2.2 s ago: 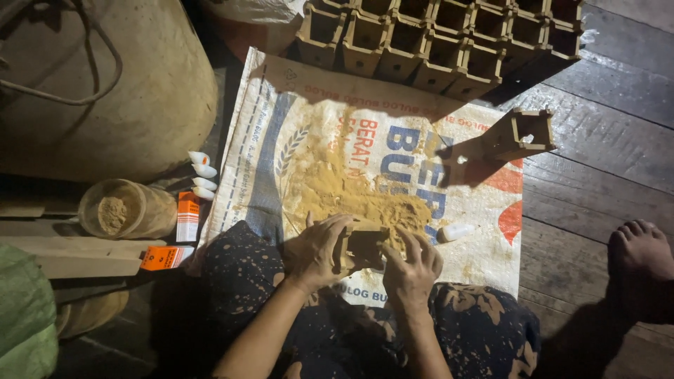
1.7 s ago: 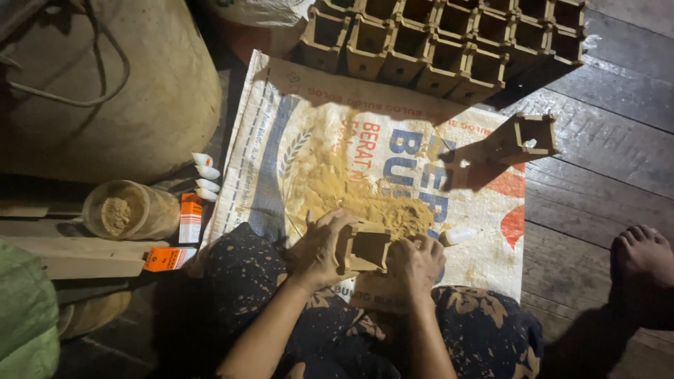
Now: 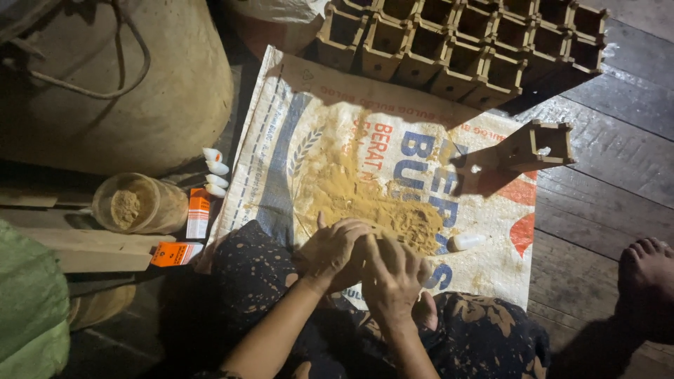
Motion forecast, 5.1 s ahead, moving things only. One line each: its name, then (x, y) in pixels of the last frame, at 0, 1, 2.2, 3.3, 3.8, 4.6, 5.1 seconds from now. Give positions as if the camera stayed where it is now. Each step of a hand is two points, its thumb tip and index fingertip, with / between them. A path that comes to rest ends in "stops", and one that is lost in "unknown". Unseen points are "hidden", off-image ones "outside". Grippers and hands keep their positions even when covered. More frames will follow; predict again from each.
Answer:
open-ended wooden box: (363, 258) (375, 254) (368, 254) (368, 238) (371, 240) (375, 249) (373, 247)
left hand: (365, 241)/(364, 227) (360, 264)/(366, 225) (360, 232)/(364, 223) (370, 265)/(353, 209) (374, 266)/(355, 208) (373, 261)/(362, 216) (360, 256)/(364, 215)
right hand: (371, 253)/(371, 236) (418, 254)/(417, 251) (375, 252)/(370, 236) (406, 263)/(406, 257) (395, 270)/(395, 264) (392, 271)/(397, 261) (408, 260)/(408, 256)

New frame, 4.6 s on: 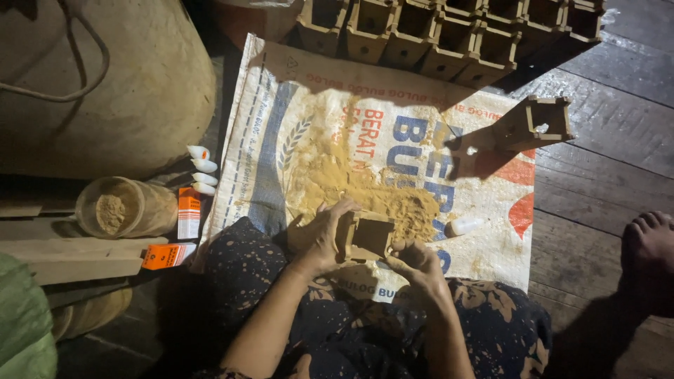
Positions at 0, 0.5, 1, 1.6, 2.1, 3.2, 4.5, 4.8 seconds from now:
left hand: (367, 250)/(353, 205) (355, 246)/(357, 204) (354, 240)/(355, 205) (346, 245)/(358, 205) (368, 250)/(361, 207) (360, 250)/(356, 202) (365, 254)/(354, 195) (365, 256)/(354, 197)
right hand: (386, 260)/(392, 249) (406, 246)/(405, 242) (383, 254)/(383, 251) (357, 252)/(358, 247) (357, 247)/(365, 242) (406, 245)/(408, 247) (403, 246)/(407, 243) (389, 255)/(393, 250)

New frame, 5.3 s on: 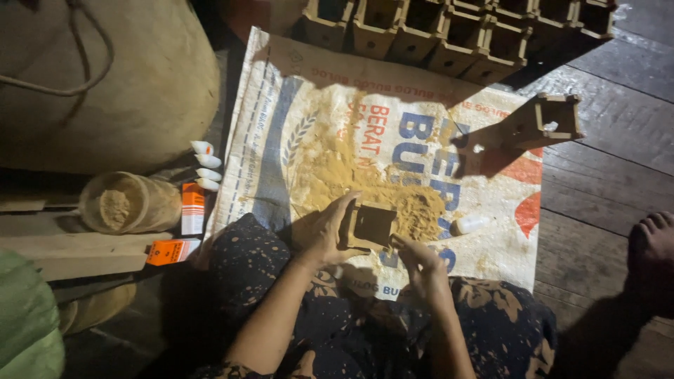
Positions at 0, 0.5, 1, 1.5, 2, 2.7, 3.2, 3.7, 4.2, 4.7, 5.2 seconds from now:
small white glue bottle: (470, 224) (470, 224) (467, 223) (433, 271) (417, 270) (408, 264) (407, 265) (427, 260) (420, 231) stops
right hand: (398, 253)/(392, 239) (420, 265)/(409, 251) (457, 224)/(486, 225) (431, 282)/(441, 265) (416, 275)/(423, 260) (415, 277)/(423, 259) (413, 278)/(418, 260) (434, 267)/(439, 253) (417, 235)/(429, 224) (416, 236)/(426, 224) (421, 237)/(434, 225)

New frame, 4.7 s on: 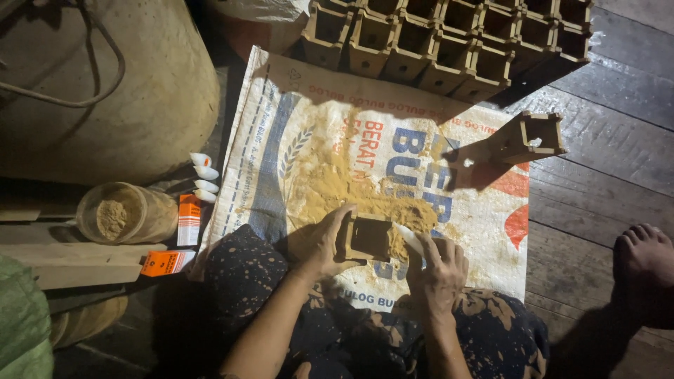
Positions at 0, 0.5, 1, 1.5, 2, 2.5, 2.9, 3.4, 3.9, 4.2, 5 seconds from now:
small white glue bottle: (412, 240) (417, 241) (419, 244) (424, 244) (386, 237) (379, 234) (380, 235) (383, 249) (372, 269) (371, 267) (459, 232)
left hand: (367, 262)/(354, 206) (370, 262)/(355, 207) (367, 267)/(360, 212) (369, 266)/(359, 211) (337, 239)/(358, 210) (339, 229)/(355, 205) (342, 230)/(357, 209) (343, 245)/(353, 206) (333, 249)/(351, 205) (331, 245)/(352, 206) (367, 264)/(348, 203)
right hand: (410, 244)/(420, 232) (415, 246)/(428, 234) (417, 247)/(427, 238) (422, 249)/(434, 241) (390, 244)/(398, 232) (390, 241)/(389, 226) (391, 243)/(390, 228) (385, 257)/(392, 246) (371, 272)/(380, 260) (371, 272)/(379, 259) (452, 234)/(464, 235)

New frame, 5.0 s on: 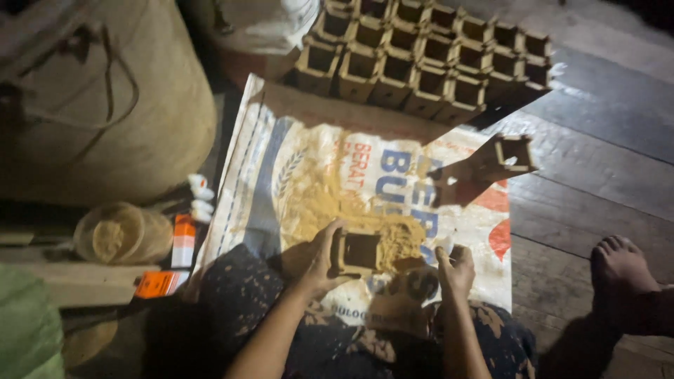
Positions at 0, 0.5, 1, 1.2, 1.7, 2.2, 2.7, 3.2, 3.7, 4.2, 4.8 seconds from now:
open-ended wooden box: (357, 252) (356, 250) (357, 251) (359, 253) (357, 250) (358, 252) (374, 234) (462, 169) (464, 154) (471, 153) (474, 149)
left hand: (361, 279)/(341, 221) (361, 278)/(331, 214) (366, 277)/(339, 216) (367, 278)/(343, 223) (363, 277)/(336, 217) (359, 271)/(336, 217) (357, 275)/(321, 211) (347, 236)/(321, 201) (350, 231)/(329, 198) (355, 230)/(337, 201) (355, 230)/(338, 202)
right hand: (440, 249)/(451, 250) (451, 255)/(467, 243) (493, 287)/(519, 278) (488, 317)/(502, 318) (403, 306)/(409, 281) (367, 283)/(367, 258) (379, 258)/(390, 257) (461, 171)/(462, 178) (468, 148)/(471, 149) (466, 167)/(471, 161) (483, 145)/(481, 135)

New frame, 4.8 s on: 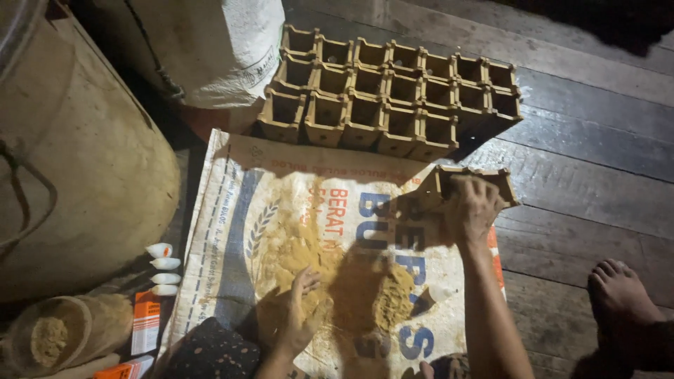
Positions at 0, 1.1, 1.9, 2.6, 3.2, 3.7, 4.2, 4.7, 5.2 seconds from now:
wooden box with grooved side: hidden (419, 210) (338, 333) (336, 325) (327, 331) (323, 312) (331, 315) stops
left hand: (330, 300)/(310, 267) (300, 281)/(303, 272) (328, 315)/(330, 302) (301, 299)/(309, 296) (327, 322)/(323, 330) (318, 308)/(300, 321) (328, 320)/(299, 322) (331, 318)/(304, 323) (332, 324)/(309, 326)
right hand: (458, 189)/(455, 179) (444, 227)/(434, 217) (356, 361)/(367, 309) (345, 367)/(357, 303) (350, 360)/(351, 309) (360, 306)/(364, 286) (370, 310)/(370, 305) (364, 316)/(366, 296) (376, 302)/(376, 296)

